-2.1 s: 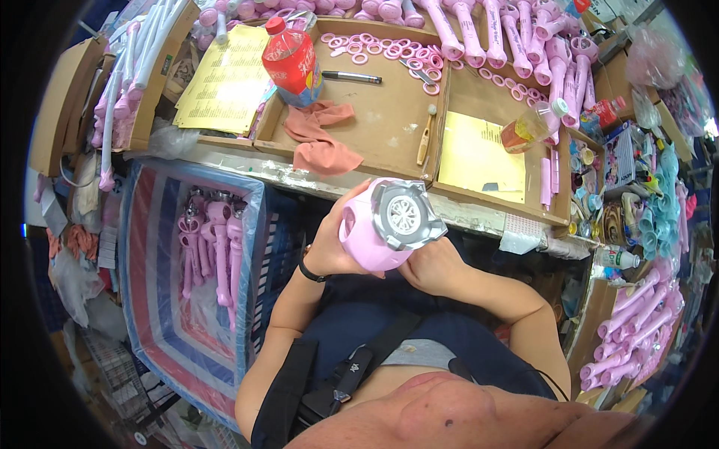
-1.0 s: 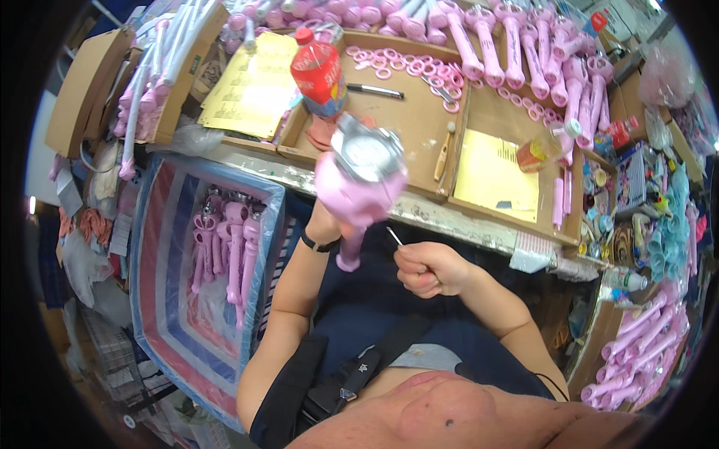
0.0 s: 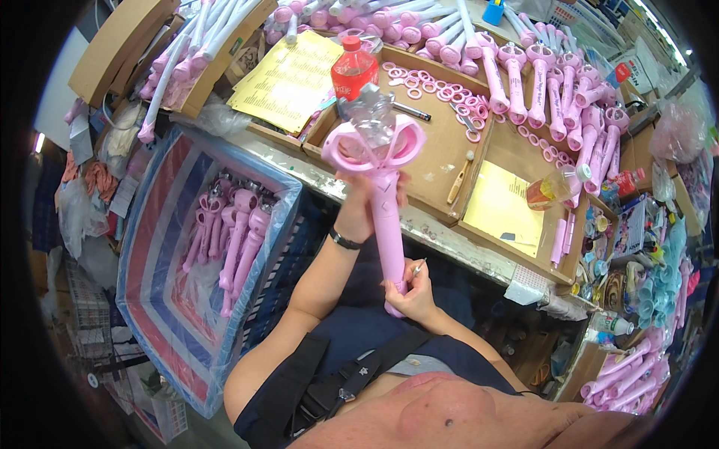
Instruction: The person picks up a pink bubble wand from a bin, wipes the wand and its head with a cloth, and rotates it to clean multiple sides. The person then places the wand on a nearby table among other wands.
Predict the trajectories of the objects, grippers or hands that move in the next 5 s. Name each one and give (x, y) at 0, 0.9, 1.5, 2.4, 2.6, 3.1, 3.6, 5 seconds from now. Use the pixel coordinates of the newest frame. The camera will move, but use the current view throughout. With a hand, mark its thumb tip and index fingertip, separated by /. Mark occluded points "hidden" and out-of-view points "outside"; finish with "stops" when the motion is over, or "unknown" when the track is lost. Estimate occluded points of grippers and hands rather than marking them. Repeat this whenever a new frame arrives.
pink bubble wand with silver crown: (382, 189) (372, 194) (384, 192) (387, 193) (384, 197) (390, 197) (395, 209) (409, 211)
small thin metal tool: (419, 267) (417, 275) (419, 273) (429, 271) (430, 265) (423, 253) hidden hidden
left hand: (366, 184)/(397, 166) (317, 172)/(382, 145) (338, 167)/(393, 154) (351, 188)/(411, 172) (353, 176)/(395, 162) (378, 177)/(381, 165) (338, 182)/(391, 156) (351, 187)/(419, 172)
right hand: (383, 285)/(405, 275) (384, 295)/(406, 285) (387, 288)/(409, 281) (389, 295)/(412, 282) (404, 293)/(417, 280) (400, 273)/(411, 265) (441, 272)/(409, 282) (446, 276)/(415, 279)

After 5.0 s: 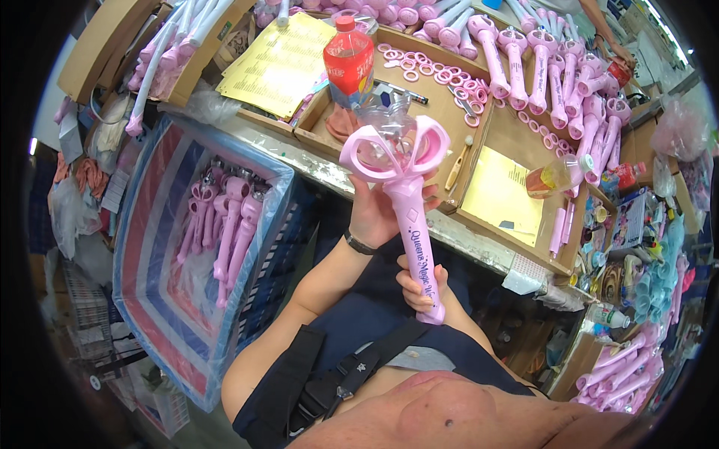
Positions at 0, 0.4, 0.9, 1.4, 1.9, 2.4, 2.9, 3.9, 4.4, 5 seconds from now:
pink bubble wand with silver crown: (406, 199) (411, 191) (407, 197) (410, 195) (390, 181) (392, 186) (390, 190) (381, 193) (370, 191) (376, 195)
small thin metal tool: hidden (405, 245) (402, 251) (417, 249) (432, 247) (427, 258) (423, 257) (421, 261) stops
left hand: (344, 175)/(416, 157) (359, 156)/(416, 138) (357, 177)/(414, 148) (366, 189)/(421, 178) (358, 179)/(402, 173) (402, 206)/(408, 184) (397, 204)/(403, 187) (353, 191)/(395, 174) (312, 169)/(371, 128) (334, 181)/(394, 154)
right hand: (444, 265)/(412, 268) (447, 257)/(420, 269) (446, 259)/(418, 272) (451, 265)/(417, 269) (390, 262)/(419, 251) (385, 269)/(417, 260) (384, 270)/(414, 261) (385, 273)/(413, 263) stops

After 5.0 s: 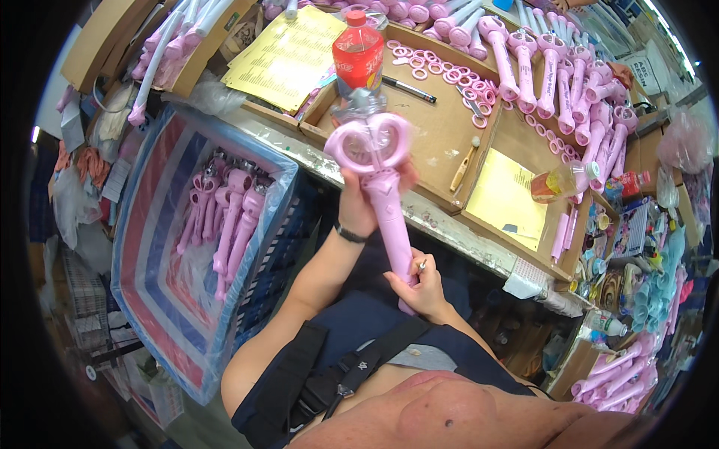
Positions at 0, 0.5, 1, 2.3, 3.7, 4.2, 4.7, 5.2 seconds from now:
pink bubble wand with silver crown: (381, 193) (397, 188) (386, 193) (377, 179) (347, 180) (359, 184) (372, 192) (389, 200)
small thin metal tool: (422, 264) (430, 264) (423, 268) (415, 256) (374, 168) (393, 178) hidden hidden
left hand: (339, 178)/(401, 153) (373, 199)/(413, 180) (345, 190)/(402, 176) (358, 149)/(336, 128) (284, 147)/(368, 111) (330, 168)/(369, 139) (392, 216)/(365, 144) (408, 227)/(383, 158)
right hand: (386, 276)/(414, 268) (393, 272)/(422, 266) (389, 276)/(417, 267) (396, 270)/(415, 247) (390, 185)/(402, 178) (405, 189)/(409, 182) (407, 206)/(428, 212) (409, 219)/(419, 224)

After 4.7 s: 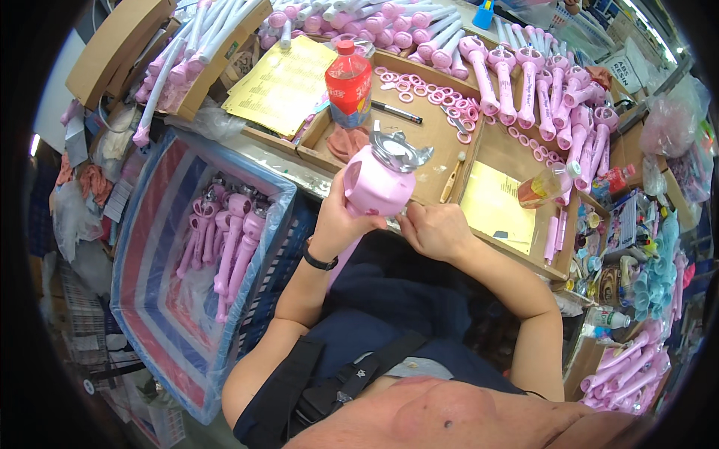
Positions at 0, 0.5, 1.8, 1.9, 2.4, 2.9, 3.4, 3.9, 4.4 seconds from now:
pink bubble wand with silver crown: (366, 204) (382, 213) (402, 252) (408, 256) (409, 275) (402, 310) (399, 264) (401, 242) (387, 227)
small thin metal tool: hidden hidden (425, 287) hidden hidden hidden hidden (421, 267) hidden
left hand: (386, 224)/(358, 162) (401, 236)/(375, 175) (387, 284)/(398, 217) (398, 297)/(406, 217) (371, 252)/(409, 228) (388, 268)/(437, 276) (401, 210)/(439, 228) (419, 199)/(438, 218) (359, 229)/(406, 201)
right hand: (400, 218)/(420, 222) (403, 231)/(413, 236) (416, 272)/(429, 293) (425, 275)/(430, 290) (432, 265)/(432, 259) (433, 321)/(426, 309) (420, 277)/(436, 300) (422, 262)/(442, 280) (458, 255)/(454, 276)

